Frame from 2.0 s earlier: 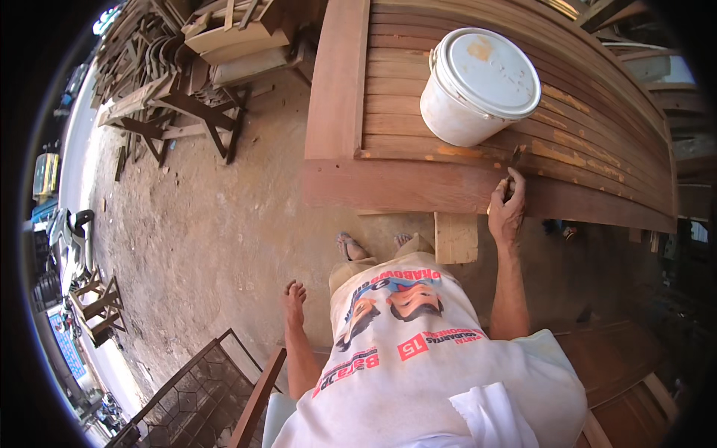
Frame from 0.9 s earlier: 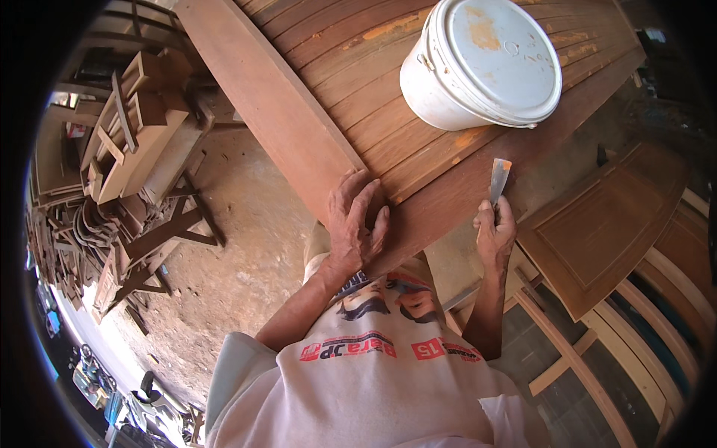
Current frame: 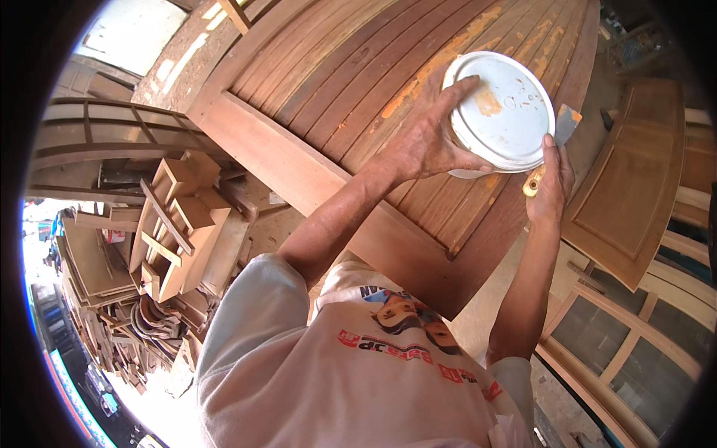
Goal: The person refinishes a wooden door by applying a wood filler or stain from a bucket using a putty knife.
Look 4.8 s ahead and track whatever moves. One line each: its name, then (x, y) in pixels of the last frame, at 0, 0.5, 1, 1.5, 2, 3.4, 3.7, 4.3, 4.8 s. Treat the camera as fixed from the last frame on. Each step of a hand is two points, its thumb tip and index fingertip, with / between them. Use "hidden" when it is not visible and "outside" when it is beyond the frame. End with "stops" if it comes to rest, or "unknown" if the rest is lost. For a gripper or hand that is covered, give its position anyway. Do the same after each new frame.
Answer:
white plastic bucket: (493, 121) (414, 89) (375, 71) stops
white round bucket lid: (501, 111) (418, 67) (371, 45) (366, 21) outside outside outside (372, 44) (374, 47)
putty knife with yellow handle: (555, 148) (488, 123) (439, 97) (428, 133) (372, 62) (384, 62) (415, 59) (515, 183) (499, 196)
left hand: (486, 174)/(481, 82) (379, 118)/(386, 43) (347, 108)/(363, 32) (328, 50)/(337, 14) (303, 12)/(332, 5) (288, 3)/outside (278, 8)/(325, 8) (328, 82)/(341, 35) (320, 53)/(330, 31)
right hand: (551, 136)/(538, 135) (467, 104)/(469, 99) (419, 80)/(415, 93) (420, 137)/(421, 129) (385, 70)/(391, 70) (396, 61)/(410, 71) (417, 63)/(431, 82) (520, 182)/(507, 180) (508, 210)/(503, 192)

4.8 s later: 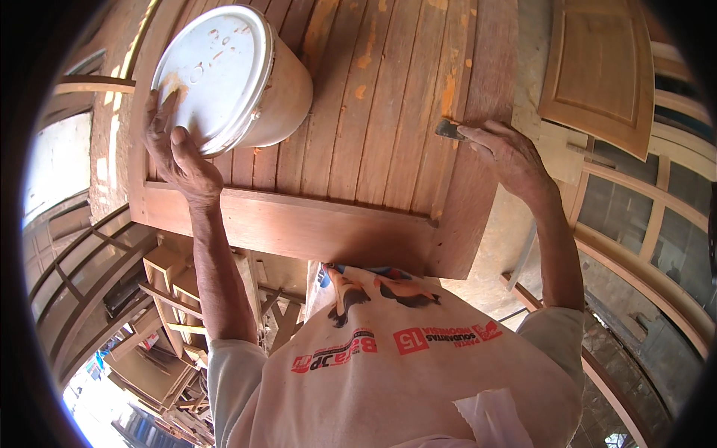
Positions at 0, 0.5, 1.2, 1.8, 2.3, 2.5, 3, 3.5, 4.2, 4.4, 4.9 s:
putty knife with yellow handle: (462, 133) (457, 126) (460, 119) (458, 139) (458, 146) (457, 110) (457, 145) (455, 141) (456, 153) (459, 153) (456, 111)
left hand: (171, 130)/(171, 91) (164, 139)/(169, 94) stops
right hand: (478, 145)/(464, 127) (478, 140)/(461, 123) (485, 132)/(468, 116) (479, 156)/(460, 134) (479, 157)/(464, 140) (477, 127)/(463, 109) (475, 155)/(462, 140) (474, 151)/(463, 136) (475, 166)/(462, 149) (477, 167)/(463, 149) (468, 123)/(462, 106)

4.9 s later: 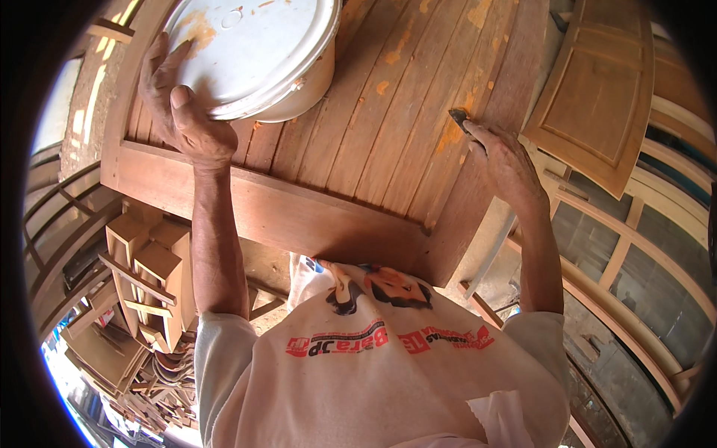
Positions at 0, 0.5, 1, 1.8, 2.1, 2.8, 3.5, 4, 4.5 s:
putty knife with yellow handle: (468, 128) (451, 180) (457, 170) (463, 160) (458, 176) (456, 183) (459, 179) (454, 187) (430, 178)
left hand: (168, 91)/(191, 38) (175, 93)/(190, 36) (173, 91)/(190, 36) (173, 92)/(191, 36) (175, 90)/(192, 32) (172, 88)/(193, 33) (177, 90)/(192, 33) (179, 92)/(193, 35) (185, 92)/(203, 38)
right hand: (477, 142)/(474, 124) (463, 193)/(455, 175) (471, 185)/(462, 167) (473, 178)/(467, 155) (472, 192)/(463, 172) (471, 199)/(460, 178) (472, 191)/(464, 173) (458, 201)/(455, 183) (425, 194)/(435, 177)

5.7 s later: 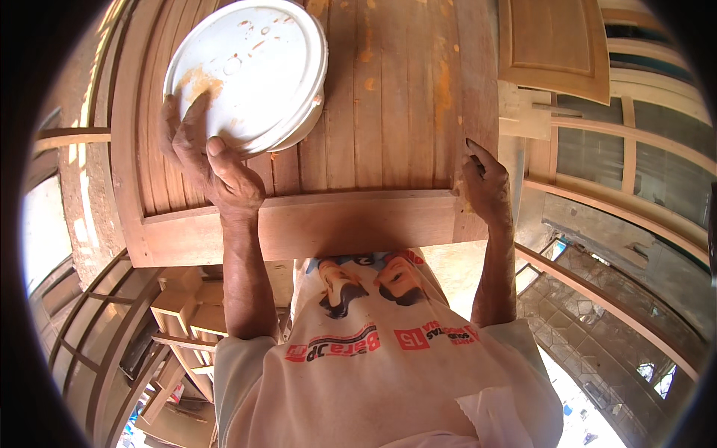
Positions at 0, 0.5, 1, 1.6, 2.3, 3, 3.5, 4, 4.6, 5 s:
white plastic bucket: (255, 85) (255, 85) (255, 85) (255, 85) (269, 84) (246, 92) (187, 118) (161, 158) stops
white round bucket lid: (244, 77) (244, 77) (244, 77) (244, 77) (254, 74) (212, 87) (163, 116) (130, 165) (120, 164) (120, 164)
putty knife with yellow handle: (474, 160) (462, 152) (469, 140) (444, 138) (377, 98) (316, 87) (258, 90) (221, 144) (374, 178) (378, 191)
left hand: (214, 141)/(205, 90) (213, 137)/(190, 98) (275, 121)/(194, 85) (288, 122)/(200, 83) (173, 135)/(196, 102) (135, 135)/(190, 91) (93, 189)/(126, 145) (80, 242)/(90, 201) (175, 180)/(105, 166) (165, 172)/(104, 163)
right hand: (467, 160)/(466, 143) (464, 164)/(461, 145) (468, 152)/(467, 137) (444, 149)/(440, 136) (366, 98)/(356, 95) (297, 53)/(305, 62) (220, 78)/(232, 75) (196, 153)/(204, 147) (371, 185)/(365, 192) (375, 198)/(365, 195)

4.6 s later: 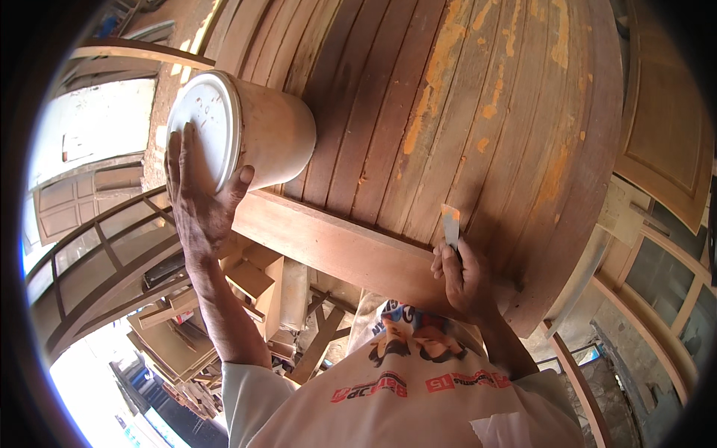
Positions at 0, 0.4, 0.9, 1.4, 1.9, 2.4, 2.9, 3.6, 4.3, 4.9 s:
white round bucket lid: (203, 137) (203, 137) (196, 139) (143, 157) (123, 172) (124, 170) (136, 161) (197, 147) stops
putty knife with yellow handle: (453, 241) (450, 256) (451, 159) (420, 211) (219, 144) (249, 153) (225, 135) (363, 185) (525, 139) (534, 128)
left hand: (255, 170)/(188, 125) (245, 165)/(188, 122) (240, 160)/(187, 116) (134, 198)/(154, 149) (117, 216)/(148, 180) (116, 225)/(144, 168) (125, 223)/(160, 169) (228, 201)/(187, 141) (244, 206)/(231, 191) (269, 204)/(248, 194)
right hand: (446, 247)/(439, 250) (444, 262)/(437, 254) (438, 171)/(443, 166) (414, 219)/(429, 220) (220, 145)/(232, 137) (246, 154)/(260, 153) (218, 137)/(242, 136) (365, 190)/(369, 196) (528, 141)/(519, 135) (538, 130)/(529, 124)

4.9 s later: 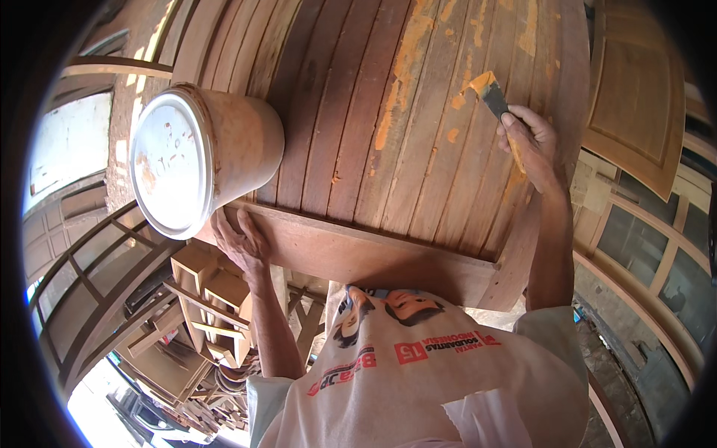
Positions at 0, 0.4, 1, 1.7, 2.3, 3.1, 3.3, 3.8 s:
putty knife with yellow handle: (502, 114) (499, 118) (479, 111) (485, 78) (467, 56) (453, 123) (456, 134) (491, 62)
left hand: (242, 211)/(219, 203) (243, 210)/(220, 203) (246, 209)/(223, 204) (246, 209)/(223, 203) (249, 211)/(225, 205) (264, 212)/(233, 206) (270, 218)/(237, 209) (268, 218)/(241, 210)
right hand: (506, 117)/(497, 111) (502, 120)/(494, 115) (484, 117)/(478, 110) (492, 83)/(488, 74) (478, 74)/(471, 54) (448, 131)/(455, 122) (448, 130)/(449, 111) (478, 62)/(477, 58)

